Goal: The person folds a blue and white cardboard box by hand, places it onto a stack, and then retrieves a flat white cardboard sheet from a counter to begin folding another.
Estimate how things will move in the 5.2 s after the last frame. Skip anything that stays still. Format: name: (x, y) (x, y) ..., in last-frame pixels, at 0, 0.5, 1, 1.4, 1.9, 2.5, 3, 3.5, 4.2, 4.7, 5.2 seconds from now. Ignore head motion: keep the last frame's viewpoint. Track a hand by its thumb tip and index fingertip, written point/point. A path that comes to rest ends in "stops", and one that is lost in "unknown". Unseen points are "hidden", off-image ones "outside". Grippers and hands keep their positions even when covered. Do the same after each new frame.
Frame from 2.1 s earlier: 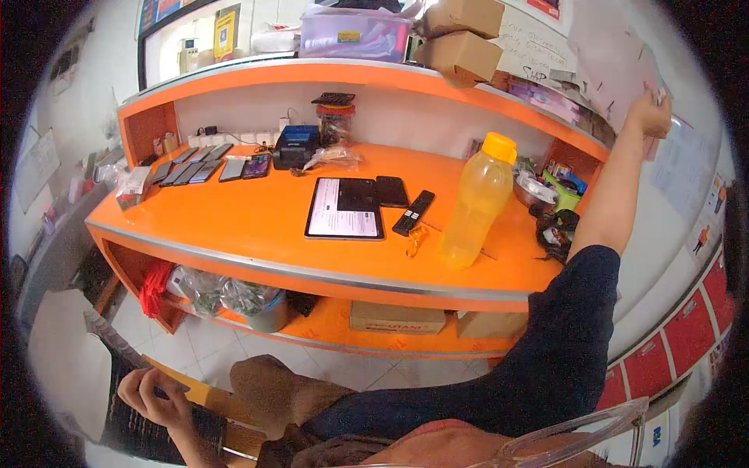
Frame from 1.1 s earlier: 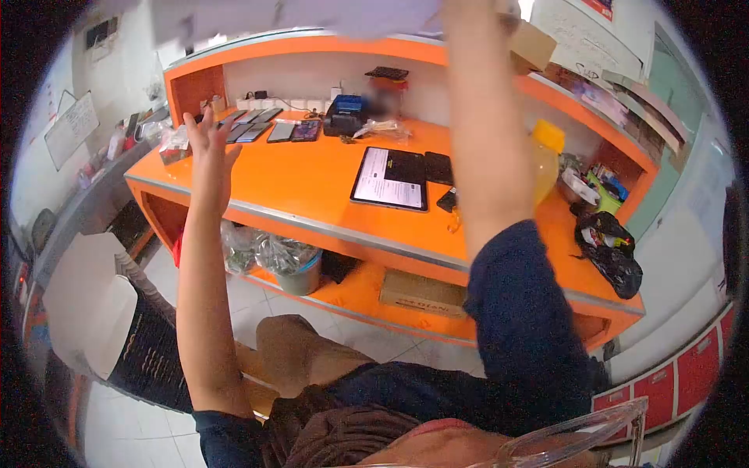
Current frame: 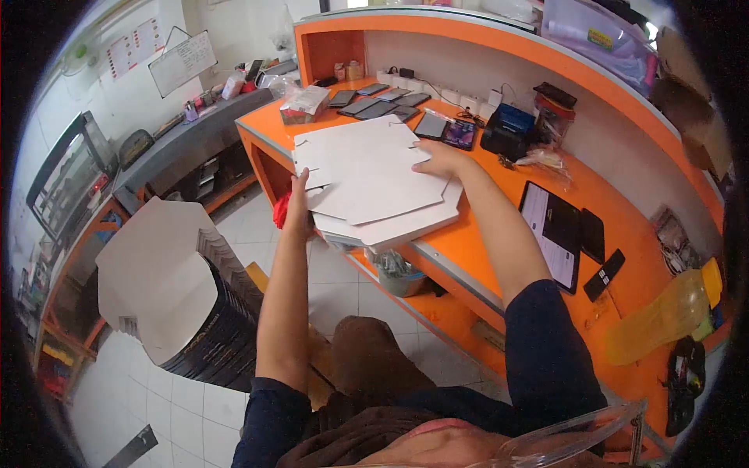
thin bundle of white, blue and orange box blanks: hidden hidden hidden hidden hidden (363, 173) (365, 167) (378, 133) (367, 206) (384, 205) (379, 205)
left hand: (308, 177)/(301, 177) (338, 215)/(308, 194) (352, 245)/(324, 212) (351, 243)/(323, 213) (350, 237)/(325, 215) (360, 228)/(334, 210) (362, 215)/(334, 192) (313, 206)/(250, 177) (407, 268)/(425, 246) (333, 264)/(316, 218) (322, 259)/(312, 238)
right hand: (411, 169)/(418, 151) (425, 186)/(419, 151) (414, 234)/(387, 216) (425, 211)/(397, 202) (422, 234)/(395, 209) (419, 223)/(395, 211) (401, 203)/(386, 190) (480, 112)/(459, 98) (486, 134)/(482, 120) (465, 264)/(461, 220) (465, 253)/(465, 224)

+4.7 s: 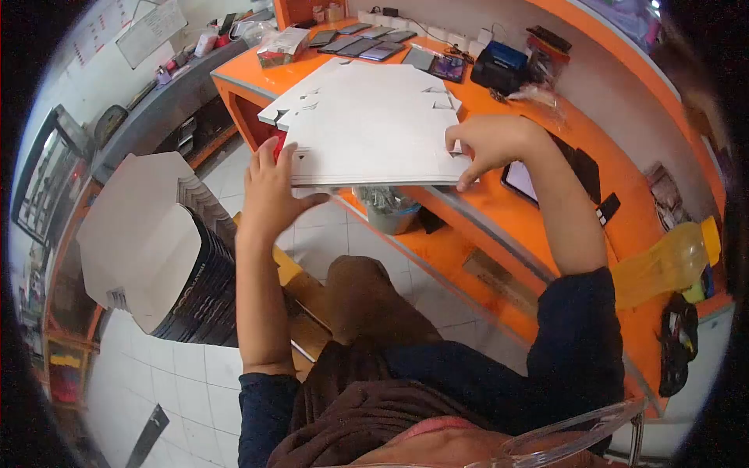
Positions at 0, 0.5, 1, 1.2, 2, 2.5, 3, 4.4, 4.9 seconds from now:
thin bundle of white, blue and orange box blanks: (374, 129) (370, 129) (370, 127) (361, 119) (367, 107) (371, 106) (367, 116) (362, 123) (372, 109)
left hand: (322, 194)/(301, 147) (311, 190)/(299, 169) (351, 184)/(345, 153) (369, 164)/(360, 155) (362, 145)/(354, 133) (354, 161)/(362, 143) (361, 173)/(369, 154) (323, 161)/(324, 160) (346, 174)/(333, 174)
right hand: (463, 188)/(457, 145) (462, 179)/(461, 149) (420, 181)/(404, 158) (416, 158)/(408, 147) (398, 105)/(382, 109) (415, 66)/(418, 83) (451, 126)/(465, 151) (434, 138)/(438, 141) (439, 127)/(439, 135)

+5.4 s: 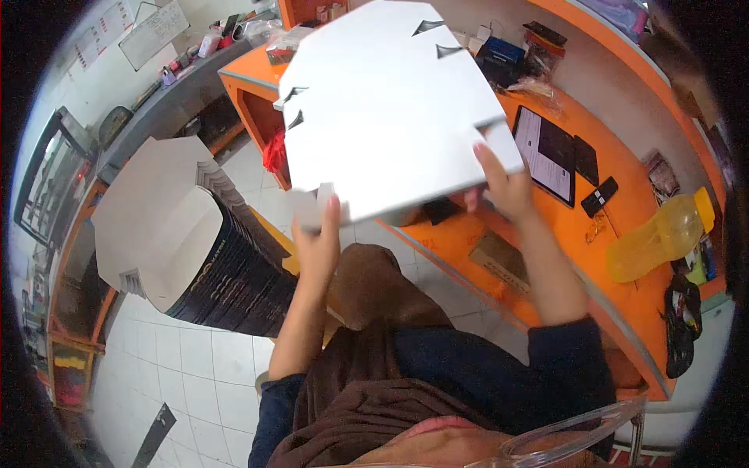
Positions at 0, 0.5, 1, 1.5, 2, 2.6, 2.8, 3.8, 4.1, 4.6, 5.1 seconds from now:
thin bundle of white, blue and orange box blanks: (386, 117) (379, 282) (376, 272) (376, 278) (372, 276) (373, 274) (375, 274) (381, 284) (385, 287) (374, 281) (379, 285)
left hand: (329, 204)/(325, 196) (338, 312)/(329, 296) (342, 320)/(334, 304) (363, 330)/(354, 319) (352, 292)/(337, 292) (380, 297)/(337, 289) (376, 312)/(342, 299) (345, 304)/(332, 286) (347, 302)/(332, 281) (360, 317)/(341, 298) (283, 304)/(314, 274)
right hand: (476, 150)/(469, 154) (454, 316)/(450, 318) (444, 283)/(433, 260) (397, 268)/(406, 271) (408, 304)/(412, 283) (406, 291)/(401, 271) (404, 269)/(406, 260) (477, 240)/(422, 234) (439, 270)/(398, 228) (403, 279)/(397, 238) (405, 257)/(405, 229)

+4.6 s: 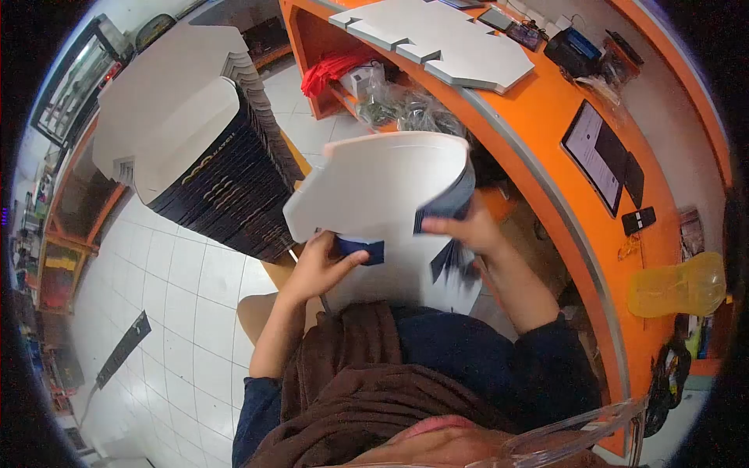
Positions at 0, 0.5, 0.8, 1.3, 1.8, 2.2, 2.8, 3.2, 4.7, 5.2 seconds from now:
thin bundle of white, blue and orange box blanks: (392, 220) (396, 227) (404, 223) (395, 220) (390, 219) (389, 227) (386, 219) (390, 227) (384, 218) (388, 201)
left hand: (364, 256)/(349, 231) (283, 220)/(326, 197) (340, 276)/(359, 183) (366, 194)/(345, 181) (380, 147)/(365, 144) (378, 169)/(371, 170) (391, 158)/(369, 173) (392, 163)/(375, 179) (378, 161)/(369, 155) (369, 150)/(365, 136)
right hand: (427, 225)/(431, 180) (434, 204)/(440, 176) (431, 203)/(441, 177) (494, 194)/(437, 163) (418, 153)/(412, 138) (397, 169)/(394, 163) (405, 172)/(397, 167) (407, 176)/(396, 167) (391, 157)/(394, 152) (408, 144)/(412, 131)

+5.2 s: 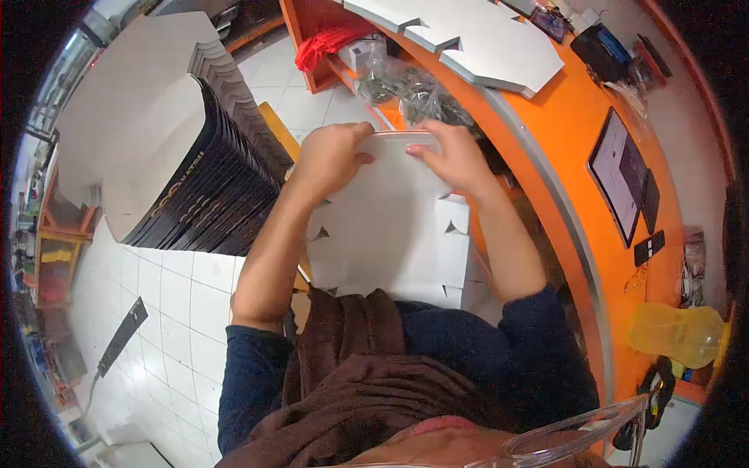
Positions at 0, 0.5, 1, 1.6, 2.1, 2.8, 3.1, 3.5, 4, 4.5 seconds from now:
thin bundle of white, blue and orange box blanks: (389, 216) (383, 245) (390, 222) (386, 219) (410, 224) (396, 237) (391, 224) stops
left hand: (368, 156)/(364, 138) (376, 295)/(374, 287) (388, 218)/(381, 195) (373, 218)/(359, 196) (328, 183)/(325, 171) (351, 181)/(335, 167) (383, 263)/(389, 246) (379, 246)/(369, 235) (388, 288)/(383, 273) (347, 211)/(337, 205)
right hand: (415, 150)/(420, 133) (438, 297)/(429, 283) (416, 220)/(415, 211) (401, 216)/(413, 200) (494, 199)/(527, 152) (431, 294)/(418, 274) (419, 278)/(407, 264) (413, 256)/(407, 252) (438, 199)/(434, 194) (449, 210)/(444, 190)

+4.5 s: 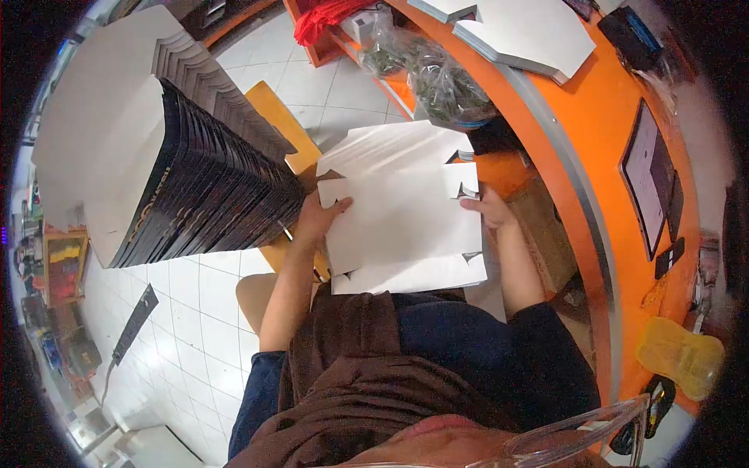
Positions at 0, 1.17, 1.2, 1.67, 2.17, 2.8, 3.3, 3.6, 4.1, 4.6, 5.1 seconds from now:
thin bundle of white, blue and orange box blanks: (400, 211) (401, 227) (401, 228) (399, 225) (398, 261) (359, 266) outside outside outside stops
left hand: (350, 200)/(339, 192) (344, 242)/(345, 226) (343, 244)/(345, 227) (345, 255)/(350, 236) (351, 265)/(359, 237) (313, 254)/(302, 216) outside outside/(448, 3) (463, 127)/(404, 58) (311, 282)/(285, 263) outside/(276, 462)
right hand: (462, 200)/(457, 175) (460, 229)/(456, 221) (459, 230)/(455, 222) (476, 259)/(487, 221) (420, 279)/(420, 262) (456, 325)/(471, 295) unknown

